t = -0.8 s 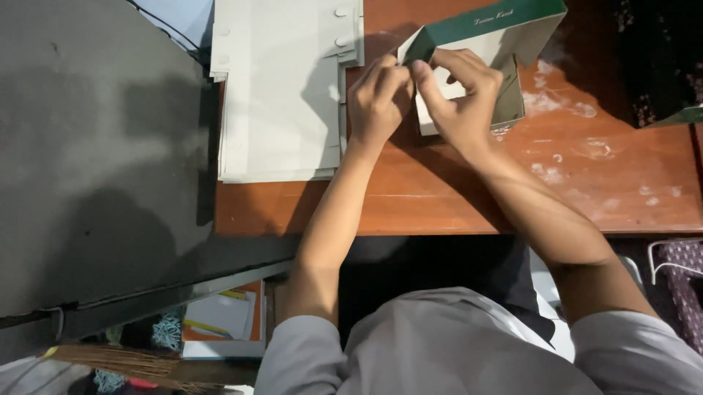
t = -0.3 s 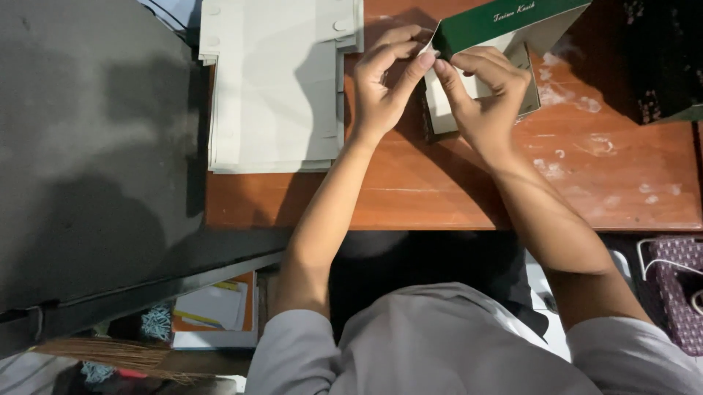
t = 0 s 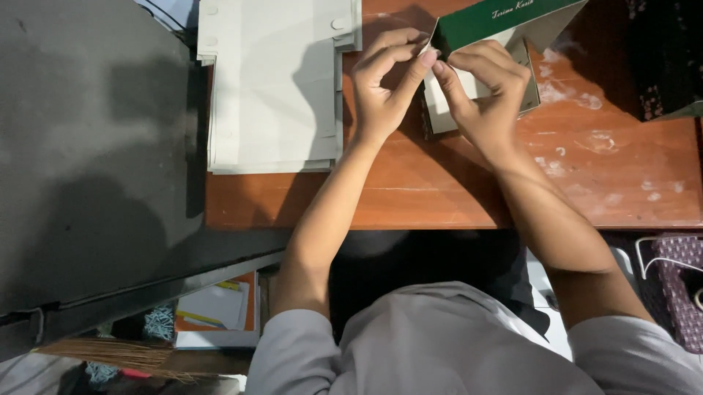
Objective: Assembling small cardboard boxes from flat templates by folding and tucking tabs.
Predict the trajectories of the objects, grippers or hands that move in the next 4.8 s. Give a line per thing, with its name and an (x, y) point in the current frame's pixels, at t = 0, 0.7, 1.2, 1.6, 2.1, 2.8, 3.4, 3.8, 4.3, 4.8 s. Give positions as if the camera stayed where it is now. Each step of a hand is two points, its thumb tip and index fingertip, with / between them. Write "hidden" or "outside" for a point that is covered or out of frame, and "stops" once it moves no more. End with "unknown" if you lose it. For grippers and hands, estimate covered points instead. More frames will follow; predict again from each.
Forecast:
green cardboard box with white interior: (492, 60) (490, 59) (487, 58) (489, 58) (495, 53) (474, 47) (456, 44) (454, 59) (442, 62) (444, 82)
left hand: (429, 55)/(429, 55) (430, 53)/(427, 52) (431, 54)/(431, 55) (429, 58)/(422, 45) (433, 48)/(423, 31) (402, 20)/(398, 17) (388, 20)/(381, 37) (392, 14)/outside (388, 20)/(378, 50) (381, 63)/(389, 36)
right hand: (434, 61)/(442, 66) (443, 58)/(447, 61) (444, 60)/(451, 59) (448, 55)/(449, 55) (448, 29)/(450, 42) (418, 12)/(417, 23) (416, 48)/(417, 38) (529, 8)/outside (519, 12)/(508, 28) (525, 78)/(498, 39)

